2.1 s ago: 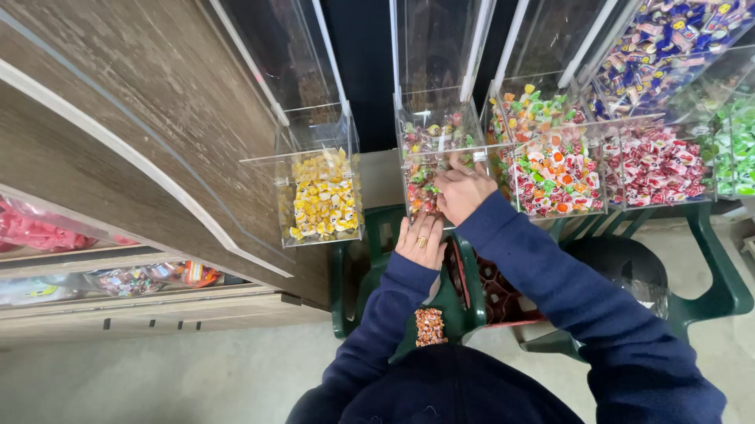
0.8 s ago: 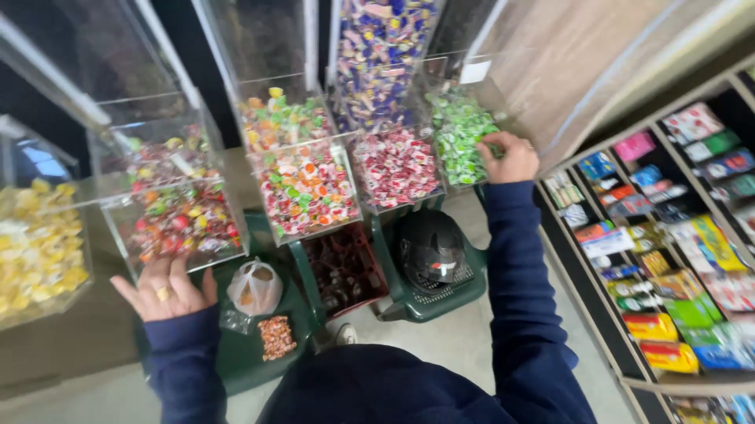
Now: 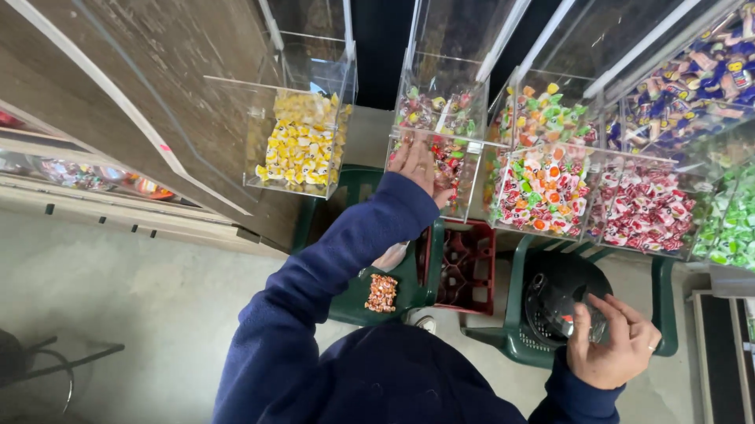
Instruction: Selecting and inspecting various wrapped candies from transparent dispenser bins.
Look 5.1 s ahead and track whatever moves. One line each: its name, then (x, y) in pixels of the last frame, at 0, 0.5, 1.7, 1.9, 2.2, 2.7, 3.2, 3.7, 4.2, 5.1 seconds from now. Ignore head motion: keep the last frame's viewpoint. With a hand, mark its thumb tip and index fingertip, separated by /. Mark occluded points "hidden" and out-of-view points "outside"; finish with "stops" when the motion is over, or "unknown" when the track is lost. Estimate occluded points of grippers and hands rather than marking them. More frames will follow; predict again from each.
green wrapped candy: hidden hidden hidden hidden (490, 329) (583, 319) (633, 336) outside hidden hidden
pile of wrapped lollipops: (446, 159) (446, 167) (403, 162) (432, 185) (432, 185) (432, 185) (428, 197) (420, 185) (409, 179) (413, 175)
left hand: (447, 193)/(429, 152) (453, 178)/(435, 148) (422, 174)/(422, 154) (425, 225)/(439, 204) (484, 342)/(496, 330) (453, 255)/(434, 200) (453, 188)/(436, 146) (444, 176)/(444, 133) (400, 220)/(410, 208) (379, 251)/(384, 226)
right hand: (580, 306)/(591, 304) (543, 308)/(554, 311) (559, 303)/(564, 299) (557, 310)/(563, 304) (485, 345)/(493, 328) (592, 326)/(601, 324) (636, 346)/(647, 348) outside (473, 268)/(457, 252) (417, 215)/(402, 197)

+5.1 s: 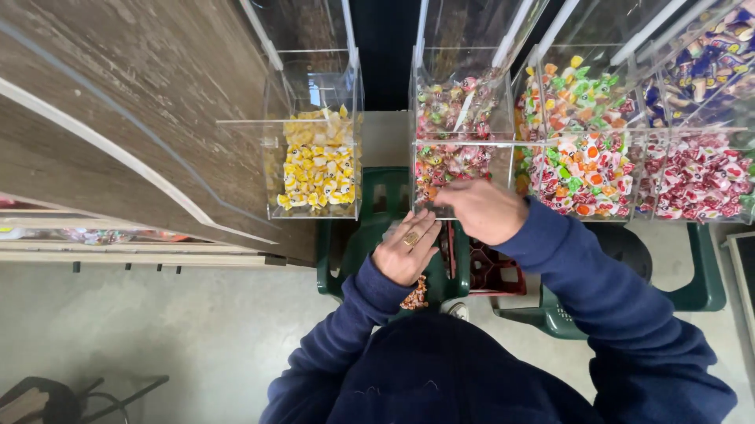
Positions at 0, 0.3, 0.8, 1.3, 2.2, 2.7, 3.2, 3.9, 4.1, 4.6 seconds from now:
pile of wrapped lollipops: (453, 165) (457, 143) (455, 170) (443, 176) (436, 177) stops
green wrapped candy: hidden hidden hidden hidden hidden hidden (587, 188) outside outside hidden
left hand: (435, 249)/(438, 222) (436, 253)/(439, 224) (436, 255)/(439, 224) (436, 257)/(440, 227) (422, 248)/(429, 230) (556, 221)/(564, 202) (576, 206)/(588, 195) (581, 274)/(592, 264) (570, 259)/(583, 250) (558, 196)/(562, 183)
right hand: (465, 205)/(444, 189) (427, 188)/(421, 174) (461, 213)/(438, 200) (455, 184)/(452, 175) (463, 275)/(444, 250) (601, 318)/(602, 307) (642, 294)/(651, 288) outside outside outside

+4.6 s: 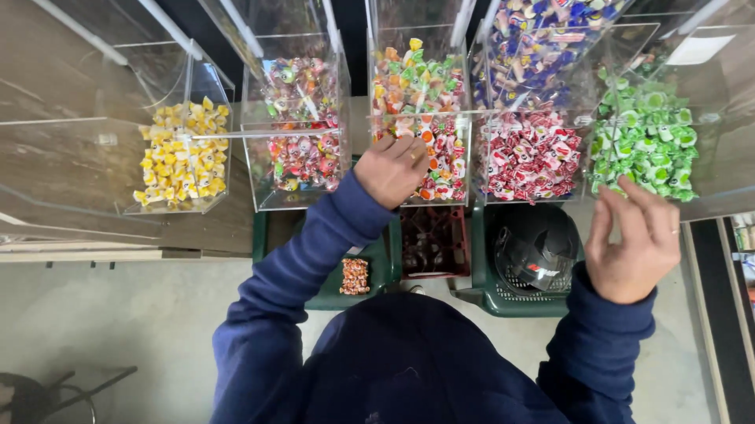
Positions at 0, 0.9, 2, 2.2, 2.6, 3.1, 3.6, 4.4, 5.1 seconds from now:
pile of wrapped lollipops: (302, 157) (302, 157) (314, 136) (318, 135) (311, 136) (312, 122) (306, 130) (285, 157) (285, 157)
orange wrapped candy: hidden (424, 259) hidden hidden (271, 233) (267, 234) (264, 221) (295, 190) (295, 190)
orange wrapped candy: hidden hidden hidden hidden hidden hidden hidden (436, 163) (368, 293)
left hand: (416, 170)/(420, 155) (413, 275)/(420, 264) (280, 225)/(278, 207) (280, 232)/(282, 214) (283, 232)/(281, 216) (276, 233)/(278, 215) (270, 224)/(273, 212) (319, 217)/(326, 197) (368, 304)/(366, 288)
right hand: (609, 204)/(608, 196) (430, 275)/(434, 267) (339, 159)/(340, 158) (338, 139)/(340, 130) (318, 181)/(303, 177) (318, 155)/(296, 146) (329, 174)/(320, 163) (433, 171)/(444, 167) (384, 296)/(392, 290)

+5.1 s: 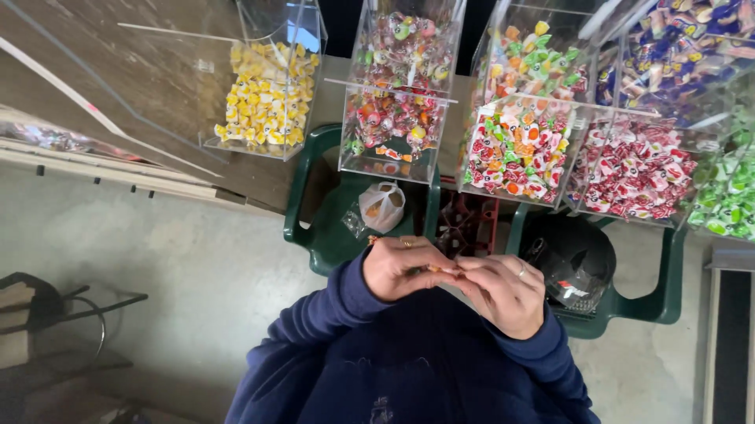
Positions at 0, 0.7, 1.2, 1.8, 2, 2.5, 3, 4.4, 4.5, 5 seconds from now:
orange wrapped candy: hidden (529, 134) (460, 253) hidden hidden hidden hidden hidden hidden hidden
orange wrapped candy: hidden hidden hidden (512, 120) (506, 122) (505, 171) (376, 152) hidden hidden hidden
left hand: (447, 280)/(448, 264) (399, 186)/(403, 173) (465, 271)/(474, 231) (389, 151)/(389, 145) (388, 158)/(387, 139) (441, 208)/(449, 177) (374, 144)/(376, 137) (385, 155)/(402, 145) (384, 155)/(404, 139) (422, 212)/(429, 199)
right hand: (456, 276)/(471, 272) (518, 140)/(541, 134) (478, 246)/(482, 234) (524, 144)/(527, 132) (503, 133)/(517, 120) (513, 184)/(523, 177) (536, 189)/(538, 181) (523, 155)/(518, 143) (528, 152)/(517, 139) (547, 152)/(546, 149)

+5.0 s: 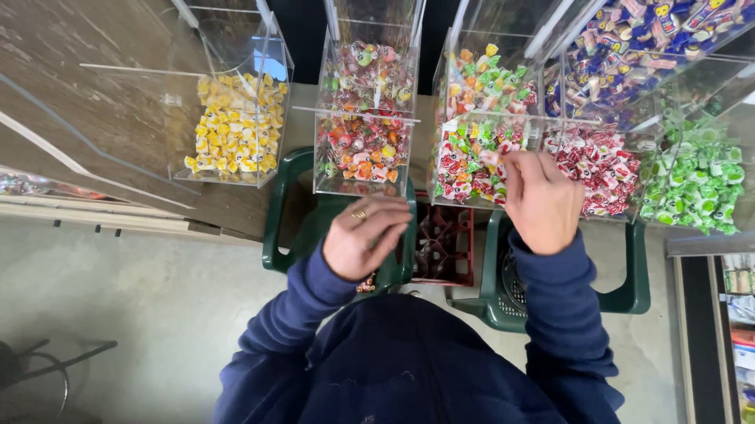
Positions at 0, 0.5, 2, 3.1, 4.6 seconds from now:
orange and white wrapped candy: (493, 159) (373, 180) hidden hidden hidden
left hand: (401, 227)/(406, 214) (368, 189)/(379, 178) (363, 179)/(368, 169) (441, 179)/(450, 161) (427, 259)/(442, 244)
right hand: (511, 163)/(510, 160) (476, 252)/(484, 234) (490, 177)/(488, 169) (594, 177)/(605, 175) (617, 183)/(632, 181)

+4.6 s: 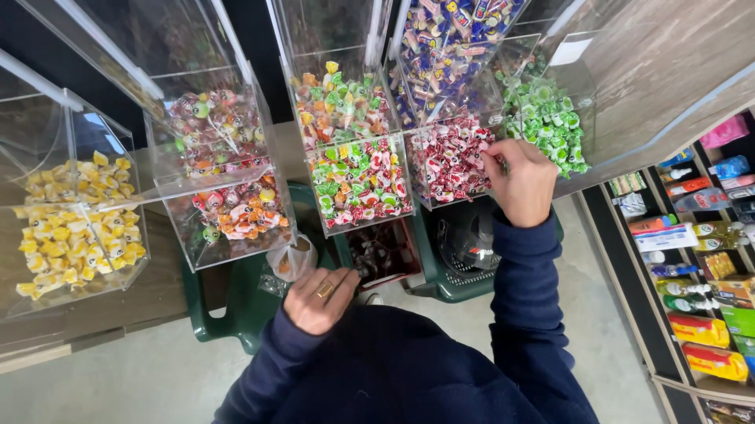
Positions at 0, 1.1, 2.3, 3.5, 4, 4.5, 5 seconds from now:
green wrapped candy: hidden hidden (346, 190) (541, 123) hidden hidden hidden
red and white wrapped candy: hidden hidden hidden hidden hidden (384, 256) (461, 167)
left hand: (345, 289)/(352, 271) (370, 263)/(368, 249) (341, 209)/(345, 200) (350, 281)/(344, 267) (356, 216)/(356, 211) (366, 267)/(373, 247) (337, 235)/(348, 222)
right hand: (485, 154)/(495, 148) (384, 254)/(385, 244) (450, 218)/(456, 218) (550, 121)/(541, 119) (538, 204)/(536, 202) (392, 268)/(393, 256) (469, 172)/(467, 170)

